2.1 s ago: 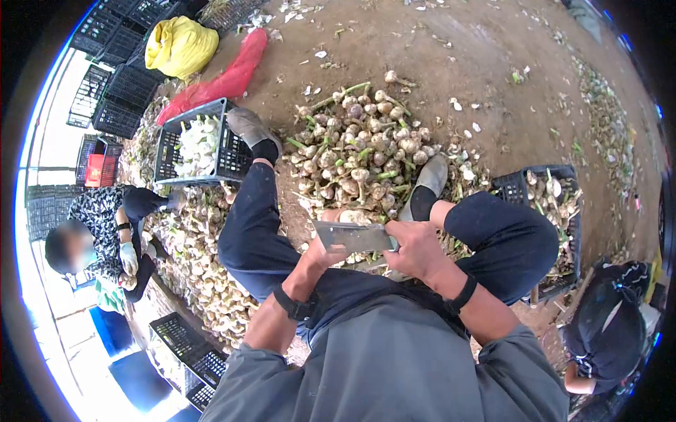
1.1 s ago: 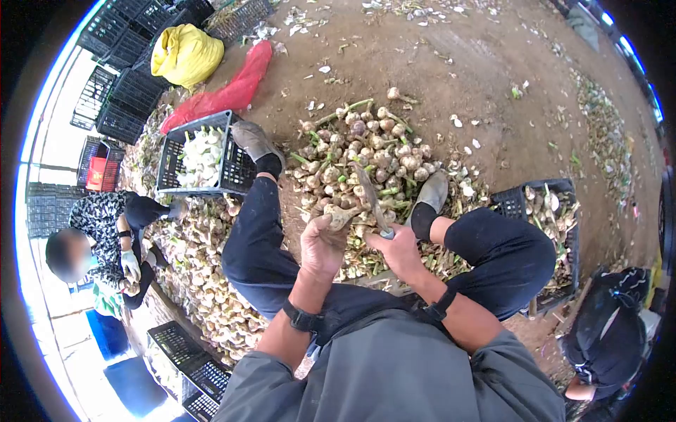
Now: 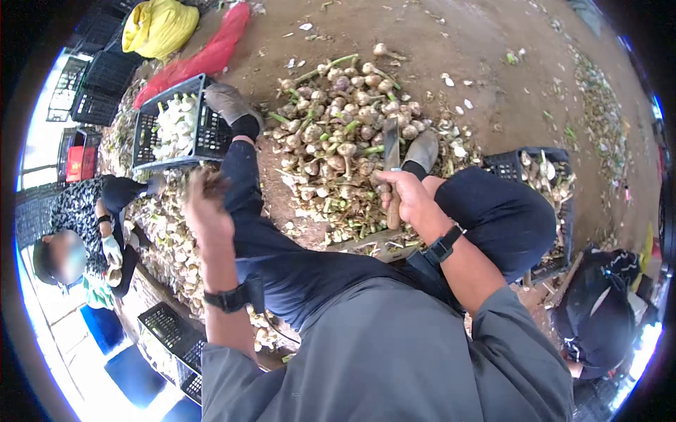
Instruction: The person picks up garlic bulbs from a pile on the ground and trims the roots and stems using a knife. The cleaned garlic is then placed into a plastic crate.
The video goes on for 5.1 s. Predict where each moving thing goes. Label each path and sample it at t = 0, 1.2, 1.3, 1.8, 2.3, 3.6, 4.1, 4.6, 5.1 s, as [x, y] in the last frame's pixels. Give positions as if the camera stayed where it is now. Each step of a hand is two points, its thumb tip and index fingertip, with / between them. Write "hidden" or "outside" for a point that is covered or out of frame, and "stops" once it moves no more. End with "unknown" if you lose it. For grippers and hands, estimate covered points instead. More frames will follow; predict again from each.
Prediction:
steel cleaver knife: [392, 161] [290, 203] [297, 193] [336, 150] [412, 138] [407, 142] [382, 158] [348, 174] [340, 196]
small garlic bulb: hidden hidden hidden [330, 176] [425, 235] hidden hidden hidden hidden
garlic bulb: hidden hidden hidden hidden hidden [346, 148] [355, 154] [334, 174] [331, 184]
left hand: [195, 173]/[206, 169] [314, 157]/[316, 156] [332, 173]/[320, 157] [344, 183]/[341, 184] [440, 248]/[438, 233] [356, 163]/[337, 159] [347, 167]/[344, 157] [351, 183]/[347, 174] [345, 196]/[342, 193]
right hand: [378, 173]/[382, 179] [307, 253]/[308, 237] [311, 244]/[311, 229] [335, 194]/[340, 189] [392, 153]/[400, 156] [398, 160]/[404, 172] [381, 173]/[392, 175] [368, 193]/[376, 184] [366, 203]/[373, 194]

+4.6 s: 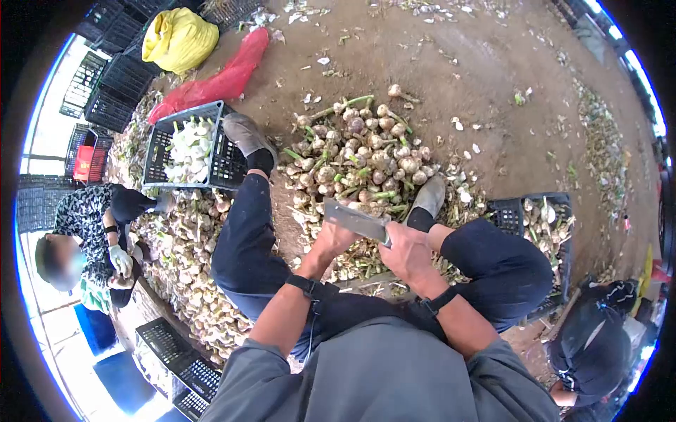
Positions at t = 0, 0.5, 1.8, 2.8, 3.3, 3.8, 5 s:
steel cleaver knife: [363, 225] [355, 246] [400, 216] [383, 227] [394, 227] [408, 204] [402, 208]
garlic bulb: [348, 220] [345, 231] [349, 246] [339, 242] [300, 227] hidden hidden
left hand: [364, 230]/[360, 221] [358, 244]/[355, 241] [361, 268]/[357, 248] [361, 245]/[358, 242] [319, 226]/[316, 218] [314, 220]/[315, 205] [386, 247]/[369, 215]
right hand: [380, 244]/[389, 236] [379, 254]/[385, 246] [408, 240]/[413, 233] [375, 244]/[382, 240] [393, 249]/[403, 247] [395, 230]/[400, 228] [389, 228]/[391, 235]

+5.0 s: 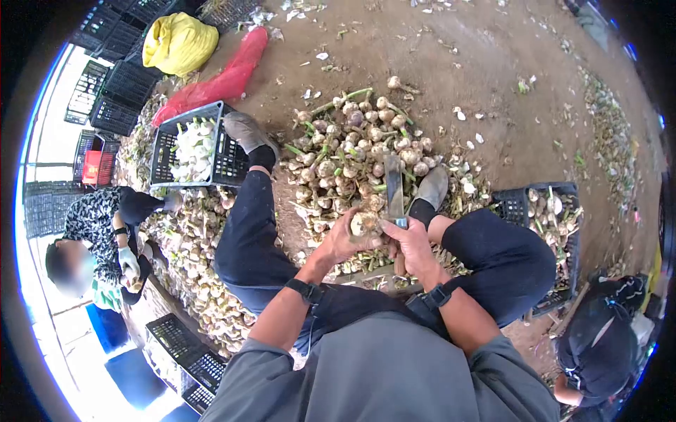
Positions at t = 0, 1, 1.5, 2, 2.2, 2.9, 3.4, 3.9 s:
steel cleaver knife: [396, 200] [357, 252] [361, 242] [415, 216] [392, 211] [399, 206] [383, 227] [395, 222]
garlic bulb: [364, 225] [346, 237] [348, 229] [341, 230] [317, 216] [344, 255] [344, 239] [291, 223]
left hand: [380, 240]/[365, 209] [368, 263]/[368, 249] [368, 256]/[367, 242] [363, 248]/[346, 218] [320, 225]/[331, 208] [346, 252]/[358, 233] [363, 241]/[360, 241] [307, 220]/[305, 211]
right hand: [383, 221]/[386, 228] [384, 260]/[389, 255] [382, 260]/[385, 250] [416, 239]/[423, 234] [382, 236]/[384, 242] [384, 226]/[383, 232] [374, 243]/[383, 236] [396, 246]/[403, 244]

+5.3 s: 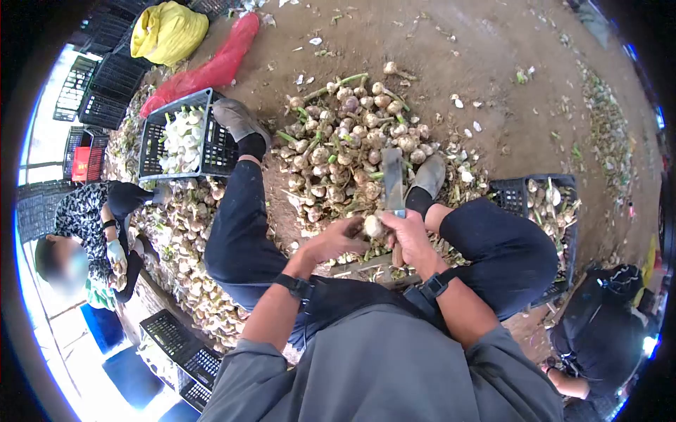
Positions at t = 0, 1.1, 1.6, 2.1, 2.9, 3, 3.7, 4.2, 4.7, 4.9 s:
steel cleaver knife: [394, 192] [388, 213] [393, 199] [380, 216] [408, 191] [412, 189] [413, 188] [410, 188] [417, 199] [423, 206]
garlic bulb: [373, 226] [355, 231] [353, 209] [339, 229] [196, 222] hidden hidden hidden hidden hidden
garlic bulb with dry stalk: hidden hidden hidden hidden hidden hidden [368, 197] [379, 220] [383, 186] [479, 192]
left hand: [373, 244]/[370, 227] [369, 251]/[368, 242] [359, 221]/[352, 198] [352, 218]/[348, 215] [215, 214]/[204, 207] [193, 218]/[179, 212] [351, 213]/[344, 211] [361, 235]/[361, 230] [362, 200]/[361, 194] [455, 198]/[455, 191]
right hand: [384, 210]/[382, 220] [397, 236]/[405, 231] [381, 222]/[382, 228] [371, 235]/[385, 226] [398, 215]/[406, 217] [397, 214]/[405, 217] [399, 207]/[404, 213] [397, 208]/[397, 212] [402, 213]/[402, 224] [406, 225]/[410, 237]

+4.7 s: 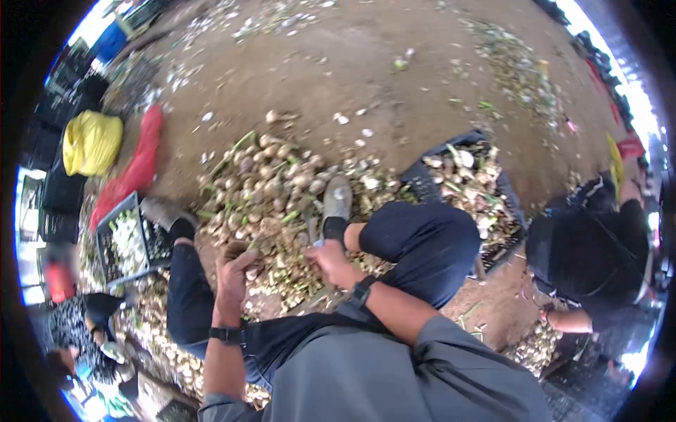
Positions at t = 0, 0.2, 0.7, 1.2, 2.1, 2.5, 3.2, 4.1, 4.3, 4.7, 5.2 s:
steel cleaver knife: [313, 228] [320, 233] [341, 217] [330, 223] [281, 262] [274, 277] [285, 242] [280, 241] [287, 242] [261, 258] [295, 236]
garlic bulb with dry stalk: [266, 232] [334, 204] hidden hidden hidden hidden hidden hidden hidden hidden hidden
garlic bulb: hidden hidden hidden [296, 253] [277, 268] [274, 273] [261, 262] [254, 280] [247, 272] [246, 276] [234, 284]
left hand: [251, 251]/[252, 246] [309, 220]/[310, 213] [248, 235]/[251, 239] [305, 258]/[293, 249] [293, 279]/[287, 266] [294, 283]/[292, 275] [267, 270]/[254, 251] [277, 281]/[276, 273] [263, 273]/[259, 266] [266, 275]/[262, 276] [220, 266]/[238, 265]
right hand: [304, 246]/[309, 255] [311, 255]/[319, 264] [325, 241]/[329, 245] [320, 244]/[325, 244] [298, 278]/[304, 272] [298, 286]/[302, 279] [283, 264]/[301, 268] [282, 264]/[295, 260] [286, 265]/[299, 255] [279, 277]/[282, 266] [300, 266]/[310, 264]

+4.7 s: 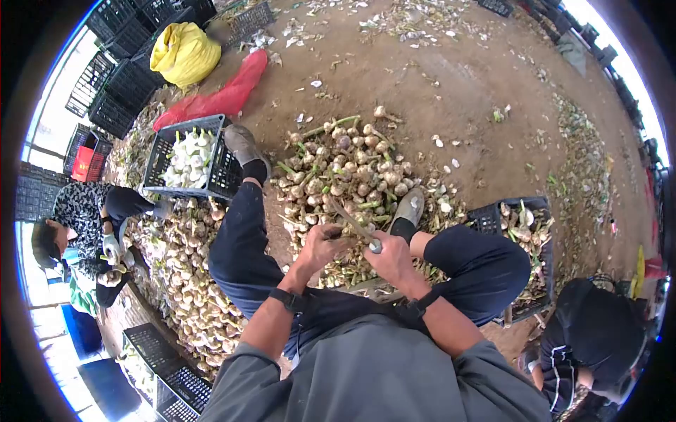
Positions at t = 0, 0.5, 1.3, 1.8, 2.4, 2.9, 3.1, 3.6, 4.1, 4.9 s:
steel cleaver knife: [356, 225] [384, 221] [372, 227] [369, 227] [388, 218] [382, 214] [379, 218] [347, 249] stops
garlic bulb: [332, 235] [317, 238] [195, 271] hidden hidden hidden hidden hidden hidden hidden
garlic bulb: hidden hidden hidden hidden hidden [331, 238] [347, 237] [339, 249] stops
left hand: [354, 241]/[346, 241] [311, 216]/[329, 222] [176, 266]/[194, 261] [164, 313]/[173, 307] [307, 234]/[301, 233] [337, 245]/[321, 239] [356, 249]/[347, 236] [356, 260]/[356, 254] [363, 262]/[361, 252] [355, 255]/[355, 248]
right hand: [366, 248]/[371, 240] [378, 248]/[385, 250] [367, 248]/[372, 253] [366, 249]/[371, 250] [377, 239]/[381, 241] [372, 237]/[375, 238] [371, 238]/[376, 239] [367, 266]/[372, 261] [371, 261]/[376, 252] [372, 263]/[378, 255]

